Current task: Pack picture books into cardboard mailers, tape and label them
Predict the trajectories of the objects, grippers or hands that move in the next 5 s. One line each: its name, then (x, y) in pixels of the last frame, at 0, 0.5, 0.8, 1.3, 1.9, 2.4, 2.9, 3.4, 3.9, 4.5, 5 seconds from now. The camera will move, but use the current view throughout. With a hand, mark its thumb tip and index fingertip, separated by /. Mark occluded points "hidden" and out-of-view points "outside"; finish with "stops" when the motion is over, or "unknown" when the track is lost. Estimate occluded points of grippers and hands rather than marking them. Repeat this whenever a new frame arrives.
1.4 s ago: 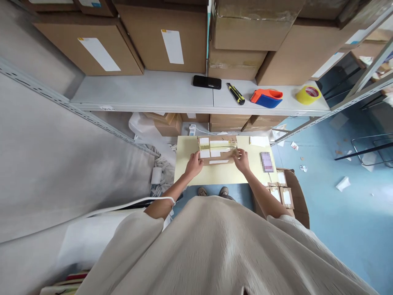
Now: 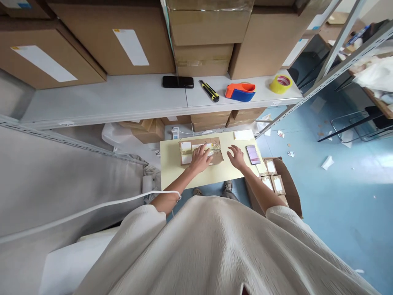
white shipping label: (243, 135) (243, 135) (243, 135) (244, 133) (245, 134) (249, 130) (235, 136) (234, 137) (233, 137) (240, 128) (224, 133)
left hand: (211, 157)/(212, 150) (241, 149)/(242, 144) (242, 145)/(240, 142) (239, 140)/(235, 136) (242, 140)/(239, 137) (243, 132)/(241, 135) (228, 136)/(230, 138) (227, 137)/(229, 139) (227, 137)/(228, 139) (233, 129)/(233, 134) (218, 132)/(216, 138)
right hand: (228, 152)/(227, 148) (252, 145)/(251, 143) (252, 142)/(250, 141) (248, 139)/(245, 138) (252, 135)/(251, 136) (246, 136)/(244, 136) (241, 140)/(236, 134) (242, 142)/(235, 134) (241, 144)/(235, 134) (244, 141)/(238, 133) (240, 131)/(237, 135)

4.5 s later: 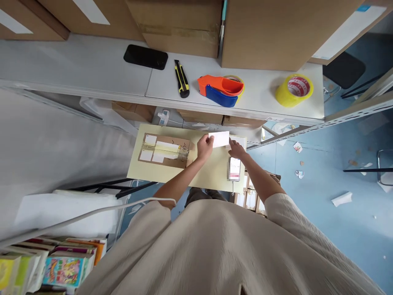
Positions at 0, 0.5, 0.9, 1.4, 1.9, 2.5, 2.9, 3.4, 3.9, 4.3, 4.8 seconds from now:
white shipping label: (219, 139) (191, 142) (163, 152) (141, 159) (137, 164) (130, 162) (127, 165) (127, 163) (127, 163) (129, 162) (138, 147)
left hand: (212, 136)/(209, 143) (182, 139)/(180, 144) (159, 155)/(157, 149) (139, 159)/(138, 154) (131, 157)/(131, 152) (122, 159)/(124, 154) (121, 159)/(122, 155) (124, 157)/(122, 154) (126, 158)/(121, 153) (126, 159)/(117, 153) (110, 150)/(102, 148)
right hand: (229, 151)/(228, 139) (205, 148)/(207, 149) (165, 155)/(177, 156) (129, 161)/(144, 159) (126, 160)/(138, 159) (121, 161)/(132, 159) (115, 164)/(129, 160) (114, 165)/(127, 161) (112, 165)/(126, 161) (121, 160)/(130, 160) (140, 148)/(149, 152)

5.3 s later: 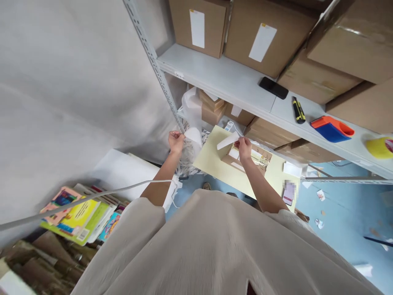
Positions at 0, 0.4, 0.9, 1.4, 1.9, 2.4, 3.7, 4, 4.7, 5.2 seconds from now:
white shipping label: (228, 141) (221, 141) (220, 141) (233, 141) (255, 147) (257, 150) (245, 155) (245, 155) (247, 155) (250, 157)
label backing paper: (192, 135) (176, 136) hidden hidden hidden hidden hidden hidden hidden hidden
left hand: (185, 135)/(177, 133) (175, 136)/(173, 133) (181, 134)/(179, 132) (233, 139)/(228, 138) (255, 144)/(250, 141) (250, 146)/(247, 142) (242, 163)/(247, 153) (239, 165)/(246, 152) (231, 156)/(234, 147) (233, 157)/(237, 149)
right hand: (238, 136)/(240, 141) (224, 135)/(226, 139) (222, 135)/(224, 140) (235, 142)/(234, 146) (269, 151)/(265, 154) (267, 155)/(267, 162) (245, 162)/(250, 152) (242, 164)/(249, 153) (257, 167)/(266, 161) (261, 173)/(268, 167)

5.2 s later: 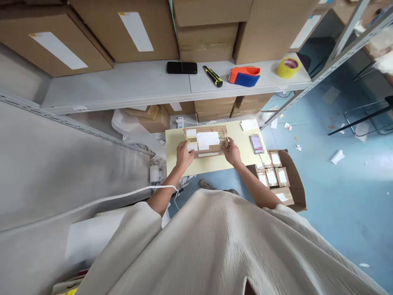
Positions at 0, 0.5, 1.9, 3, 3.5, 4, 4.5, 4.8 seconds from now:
taped cardboard mailer: (206, 141) (254, 138) (280, 179) (258, 163) stops
white shipping label: (208, 139) (261, 142) (293, 176) (266, 162) (272, 161) hidden hidden hidden
left hand: (193, 150)/(192, 141) (239, 151)/(243, 139) (281, 174)/(283, 168) (260, 170)/(262, 163) (267, 173)/(270, 168) (286, 164)/(291, 161) (274, 154)/(277, 148) (260, 159)/(263, 150)
right hand: (224, 146)/(226, 137) (277, 161)/(285, 152) (290, 189)/(293, 191) (261, 175)/(267, 170) (270, 179)/(271, 175) (291, 171)/(289, 166) (285, 153)/(280, 150) (272, 153)/(267, 149)

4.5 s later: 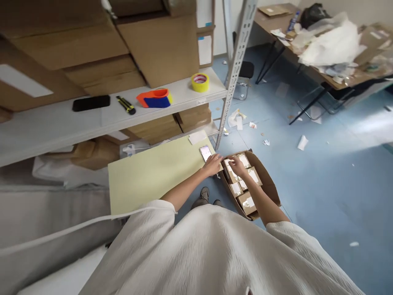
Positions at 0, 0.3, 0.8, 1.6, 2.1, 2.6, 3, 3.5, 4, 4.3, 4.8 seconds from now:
small orange picture book: hidden hidden outside outside outside outside outside outside outside (78, 255) (145, 187)
left hand: (218, 165)/(222, 158) (204, 175)/(207, 164) (174, 199)/(172, 187) outside/(100, 284) outside outside outside outside outside (98, 264)/(93, 255) (151, 200)/(150, 194)
right hand: (229, 162)/(226, 159) (214, 165)/(211, 162) (182, 183)/(179, 181) (113, 270)/(111, 267) outside outside outside outside (56, 291)/(50, 290) (105, 233)/(102, 231) (161, 182)/(159, 180)

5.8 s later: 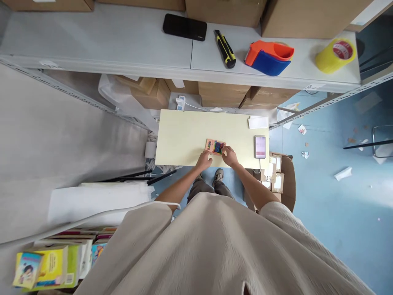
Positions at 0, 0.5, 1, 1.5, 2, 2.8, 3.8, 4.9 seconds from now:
small orange picture book: (216, 147) (215, 147) (215, 147) (215, 148) (216, 149) (203, 146) (200, 147) (188, 145)
left hand: (211, 159)/(214, 155) (211, 163)/(215, 155) (211, 158)/(216, 151) (213, 165)/(217, 157) (212, 164)/(216, 155) (195, 153)/(198, 153) (201, 161)/(203, 151) (184, 156)/(187, 150)
right hand: (223, 155)/(220, 150) (222, 158)/(220, 149) (220, 160)/(219, 152) (220, 154)/(222, 150) (219, 152)/(220, 153) (208, 151)/(209, 154) (207, 152)/(208, 150) (195, 158)/(192, 154)

